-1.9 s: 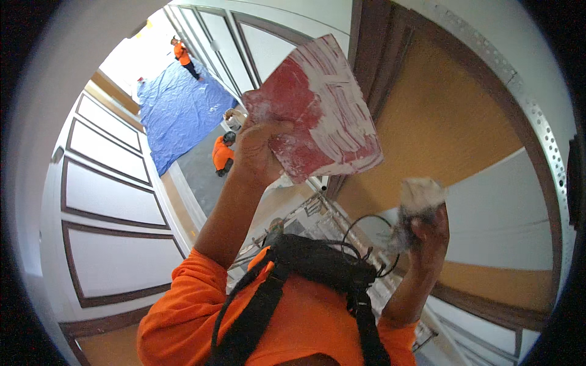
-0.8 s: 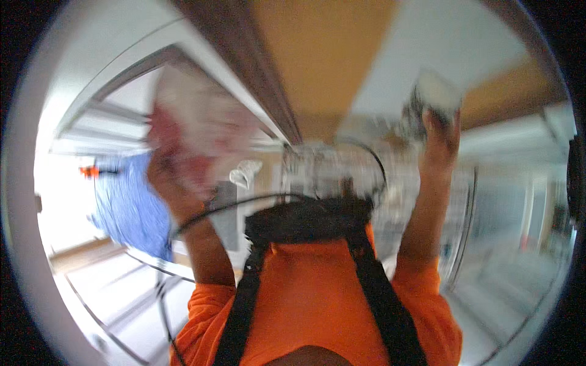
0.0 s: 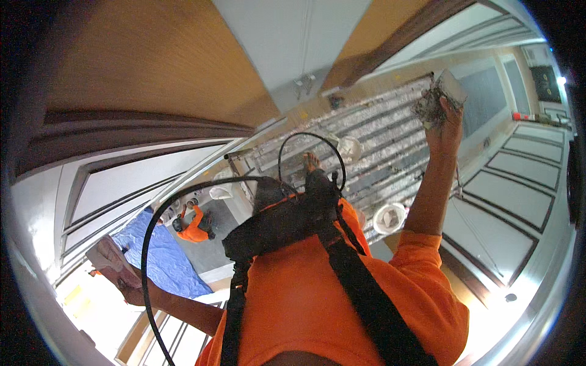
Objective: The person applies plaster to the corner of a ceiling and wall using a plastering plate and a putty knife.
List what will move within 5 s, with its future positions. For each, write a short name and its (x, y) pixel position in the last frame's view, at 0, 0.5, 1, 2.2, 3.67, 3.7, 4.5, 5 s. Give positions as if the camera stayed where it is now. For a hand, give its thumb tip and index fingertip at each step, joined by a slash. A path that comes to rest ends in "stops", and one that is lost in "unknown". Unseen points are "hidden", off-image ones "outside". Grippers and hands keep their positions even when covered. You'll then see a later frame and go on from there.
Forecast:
red plastering plate: (114, 262) (98, 254) (71, 272) hidden (44, 250) (43, 250) hidden hidden
metal putty knife: (440, 99) (363, 66) (342, 44) (375, 43) (350, 47) (350, 47) (371, 34) (375, 29)
left hand: (115, 261)/(109, 261) (106, 278)/(95, 269) (74, 284)/(68, 284) (36, 200)/(22, 223) (37, 261)/(39, 252) (36, 259)/(38, 250) (34, 218)/(24, 222) unknown
right hand: (440, 103)/(445, 89) (368, 62)/(368, 53) (340, 46)/(340, 39) (372, 41)/(371, 38) (350, 45)/(348, 40) (350, 46)/(349, 40) (371, 33)/(368, 21) (376, 29)/(371, 14)

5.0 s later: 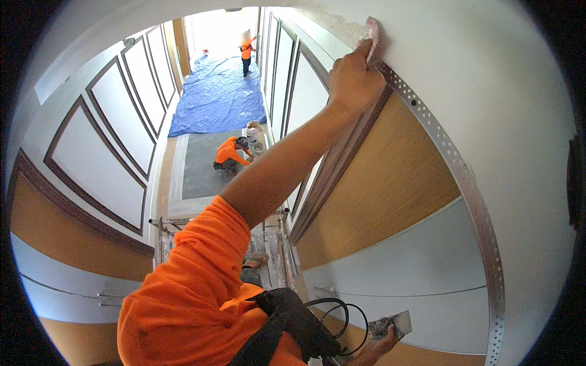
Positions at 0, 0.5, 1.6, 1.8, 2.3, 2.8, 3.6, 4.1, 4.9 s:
red plastering plate: (372, 41) (419, 95) (289, 31) (308, 99) (321, 161) (307, 181) (333, 19) (341, 50) (300, 19)
metal putty knife: (390, 326) (388, 341) (370, 327) (367, 264) (338, 197) (344, 172) (388, 250) (388, 262) (387, 260)
left hand: (369, 67)/(370, 43) (424, 134)/(429, 102) (286, 20)/(291, 20) (291, 108)/(297, 91) (298, 172)/(319, 156) (284, 168)/(303, 156) (333, 43)/(329, 21) (347, 72)/(341, 47) (303, 9)/(298, 13)
right hand: (390, 325)/(404, 322) (379, 342)/(395, 337) (366, 324)/(378, 320) (362, 266)/(378, 255) (344, 198)/(342, 174) (349, 196)/(342, 170) (380, 255)/(391, 249) (382, 267)/(394, 262) (382, 263)/(395, 258)

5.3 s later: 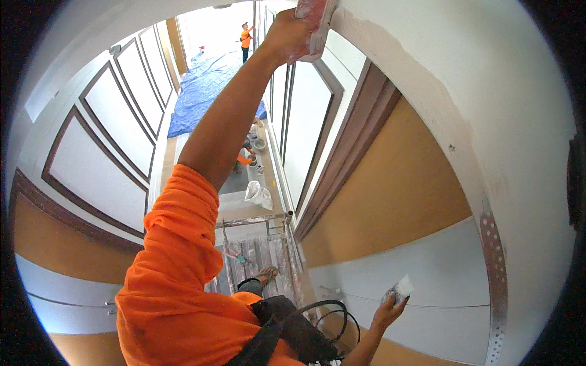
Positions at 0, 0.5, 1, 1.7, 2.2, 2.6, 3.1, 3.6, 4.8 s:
red plastering plate: (314, 27) (345, 44) (390, 63) (477, 177) (489, 283) (365, 301) (355, 341) (327, 328) (332, 49)
metal putty knife: (398, 292) (404, 301) (411, 311) (413, 332) (409, 344) outside (364, 359) (380, 324) (379, 271)
left hand: (314, 23)/(314, 23) (350, 49)/(344, 46) (388, 87)/(390, 63) (463, 222)/(474, 170) (474, 310)/(505, 282) (330, 324)/(340, 305) (321, 341)/(351, 339) (297, 325)/(323, 306) (329, 80)/(333, 41)
right hand: (393, 295)/(406, 289) (399, 306)/(410, 299) (407, 315)/(418, 308) (409, 336)/(420, 328) (405, 348)/(419, 342) outside/(400, 353) (371, 365)/(377, 332) (377, 335)/(377, 327) (373, 278)/(382, 270)

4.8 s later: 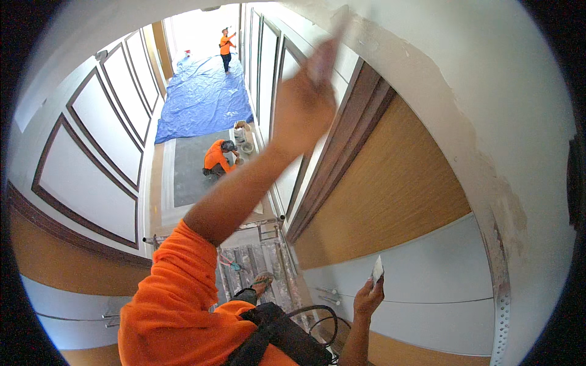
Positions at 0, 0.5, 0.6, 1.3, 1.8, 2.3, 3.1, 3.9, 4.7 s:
red plastering plate: (328, 50) (305, 26) (305, 30) (368, 70) (465, 146) (495, 277) (356, 352) (298, 323) (346, 27)
metal putty knife: (377, 272) (383, 282) (383, 283) (383, 299) (392, 314) (394, 329) (368, 359) (353, 294) (377, 274)
left hand: (324, 84)/(329, 42) (310, 29)/(300, 18) (291, 40)/(297, 23) (372, 80)/(365, 70) (441, 189)/(458, 138) (467, 303)/(501, 280) (324, 356)/(347, 350) (273, 322)/(284, 289) (346, 64)/(346, 27)
right hand: (372, 280)/(381, 270) (377, 289)/(385, 280) (377, 291)/(386, 282) (378, 306)/(386, 297) (387, 322)/(395, 313) (388, 335)/(397, 327) outside/(375, 336) (361, 305)/(351, 298) (371, 282)/(380, 273)

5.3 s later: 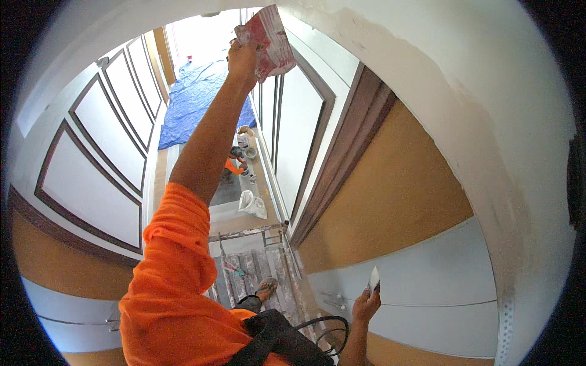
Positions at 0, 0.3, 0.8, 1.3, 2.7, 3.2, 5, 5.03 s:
red plastering plate: (268, 43) (289, 30) (302, 30) (324, 48) (487, 208) (443, 321) (345, 39) (350, 43)
metal putty knife: (374, 281) (374, 280) (379, 287) (385, 305) (388, 339) (397, 341) (376, 276) (376, 277)
left hand: (261, 42)/(261, 36) (283, 27)/(286, 21) (293, 32)/(296, 25) (320, 54)/(322, 42) (454, 244)/(488, 209) (404, 336)/(429, 332) (344, 76)/(341, 40) (349, 83)/(347, 45)
right hand: (368, 289)/(377, 280) (369, 287)/(378, 278) (376, 294)/(383, 285) (381, 312)/(389, 304) (384, 345)/(391, 337) (392, 347)/(402, 339) (372, 285)/(380, 274) (372, 285)/(380, 275)

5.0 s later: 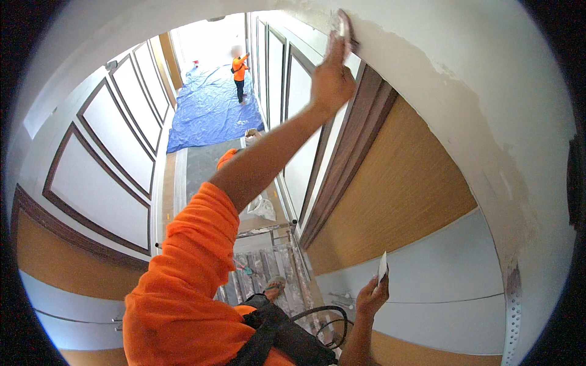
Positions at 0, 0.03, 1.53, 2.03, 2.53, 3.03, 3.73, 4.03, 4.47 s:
red plastering plate: (342, 35) (345, 38) (304, 36) (313, 43) (326, 51) (345, 66) (389, 107) (409, 128) (445, 173)
metal putty knife: (382, 268) (382, 268) (391, 288) (394, 297) (401, 304) (406, 313) (407, 325) (406, 329) (407, 338)
left hand: (342, 70)/(338, 36) (347, 76)/(343, 40) (296, 33)/(298, 34) (303, 43)/(305, 40) (318, 50)/(323, 46) (334, 71)/(336, 61) (377, 116)/(380, 103) (400, 142)/(400, 114) (430, 194)/(431, 156)
right hand: (378, 277)/(385, 266) (378, 277)/(385, 267) (386, 297)/(395, 287) (390, 306)/(398, 296) (395, 313)/(403, 303) (399, 322)/(407, 313) (401, 333)/(408, 323) (400, 337)/(409, 327) (399, 345)/(409, 336)

